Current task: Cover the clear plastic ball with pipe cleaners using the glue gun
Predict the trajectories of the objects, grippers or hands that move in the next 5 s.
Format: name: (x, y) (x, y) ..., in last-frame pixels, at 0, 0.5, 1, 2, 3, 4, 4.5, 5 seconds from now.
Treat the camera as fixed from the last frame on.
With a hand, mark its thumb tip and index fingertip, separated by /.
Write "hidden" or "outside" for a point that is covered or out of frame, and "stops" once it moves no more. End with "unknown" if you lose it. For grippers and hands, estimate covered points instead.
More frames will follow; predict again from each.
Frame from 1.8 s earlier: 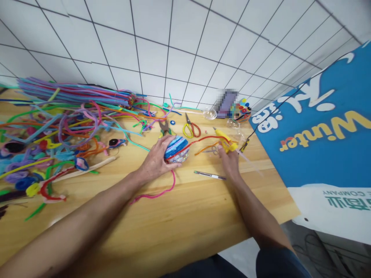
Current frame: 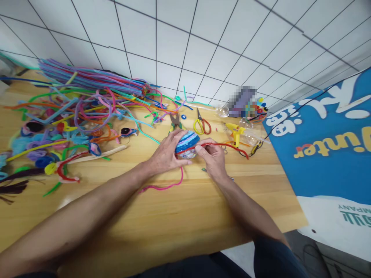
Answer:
left hand: (190, 162)/(189, 131) (186, 152)/(190, 133) (185, 150)/(191, 135) (186, 156)/(191, 134) stops

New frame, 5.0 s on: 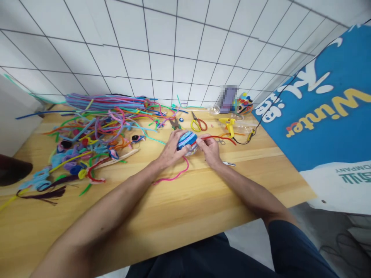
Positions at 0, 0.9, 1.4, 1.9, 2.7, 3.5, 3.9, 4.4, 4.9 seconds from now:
red pipe cleaner: (210, 137) (207, 135) (208, 135) (208, 136) (206, 136) (204, 129) (205, 131) stops
left hand: (191, 146)/(189, 132) (186, 139)/(185, 131) (181, 133)/(181, 136) (187, 140)/(187, 129) (190, 144)/(188, 131) stops

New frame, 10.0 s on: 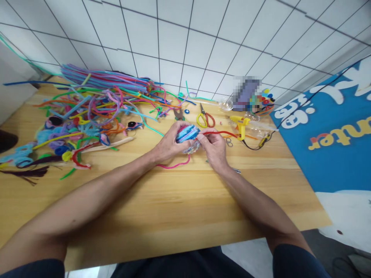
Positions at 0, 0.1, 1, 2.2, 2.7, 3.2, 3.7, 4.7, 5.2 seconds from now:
red pipe cleaner: (210, 133) (210, 132) (208, 133) (207, 132) (206, 131) (207, 131) (207, 132) (208, 129) (208, 142)
left hand: (195, 142)/(191, 127) (195, 142)/(190, 128) (194, 143)/(194, 126) (192, 144)/(194, 126) (193, 146)/(194, 127) (193, 146)/(195, 126) (194, 147)/(194, 126) (193, 147)/(195, 125) (192, 151)/(194, 124)
right hand: (197, 134)/(199, 135) (196, 134)/(198, 134) (195, 135)/(197, 136) (199, 133)/(196, 141) (199, 134)/(199, 138) (198, 133)/(201, 135) (195, 135)/(199, 136) (203, 129)/(203, 134) (206, 138)/(209, 134)

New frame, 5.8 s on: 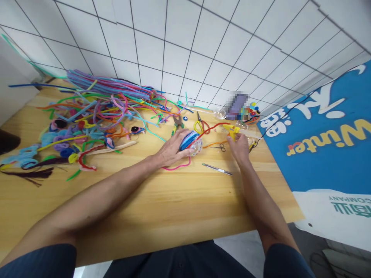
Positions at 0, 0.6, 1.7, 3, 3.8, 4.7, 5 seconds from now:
yellow glue gun: (233, 130) (243, 130) (214, 155) stops
right hand: (228, 136)/(234, 134) (233, 136)/(235, 134) (214, 157)/(209, 152) (213, 164)/(208, 153) (211, 162)/(208, 151) stops

